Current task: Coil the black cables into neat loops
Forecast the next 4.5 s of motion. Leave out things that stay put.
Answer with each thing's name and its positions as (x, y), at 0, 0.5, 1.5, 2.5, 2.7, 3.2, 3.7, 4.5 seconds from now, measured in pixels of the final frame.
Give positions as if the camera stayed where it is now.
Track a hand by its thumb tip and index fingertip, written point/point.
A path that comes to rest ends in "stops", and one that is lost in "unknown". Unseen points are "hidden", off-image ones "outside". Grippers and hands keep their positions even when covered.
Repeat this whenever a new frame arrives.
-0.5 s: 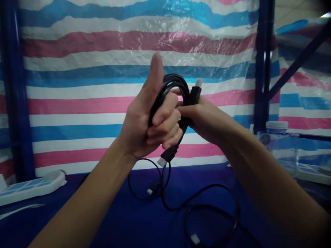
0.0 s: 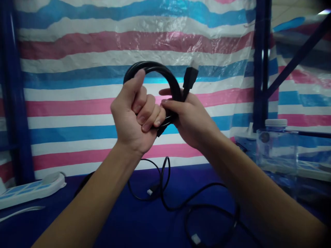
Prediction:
coiled black HDMI cable: (154, 96) (165, 114) (173, 122) (182, 111) (186, 102) (197, 110) (196, 117) (172, 120)
left hand: (141, 72)/(132, 109) (152, 89)/(145, 112) (188, 132)/(172, 145) (183, 109)/(173, 114) (174, 103)/(177, 99) (186, 126)/(196, 113) (234, 134)/(189, 153) (175, 108)/(167, 120)
right hand: (163, 103)/(162, 93) (176, 108)/(169, 105) (174, 117)/(162, 108) (186, 99)/(184, 102) (194, 90)/(194, 97) (195, 98)/(201, 102) (186, 109)/(184, 112) (176, 112)/(179, 114)

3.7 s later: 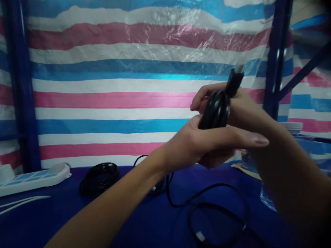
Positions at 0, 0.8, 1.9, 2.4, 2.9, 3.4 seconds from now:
coiled black HDMI cable: (215, 115) (184, 117) (190, 125) (184, 128) (183, 126) (188, 126)
left hand: (264, 134)/(210, 151) (188, 105)/(179, 117) (190, 90)/(185, 108) (183, 88)/(176, 101) (176, 86)/(176, 102) (182, 85)/(174, 100)
right hand: (200, 107)/(199, 109) (187, 109)/(191, 112) (180, 107)/(179, 100) (175, 97)/(184, 119) (177, 92)/(187, 116) (181, 98)/(171, 90)

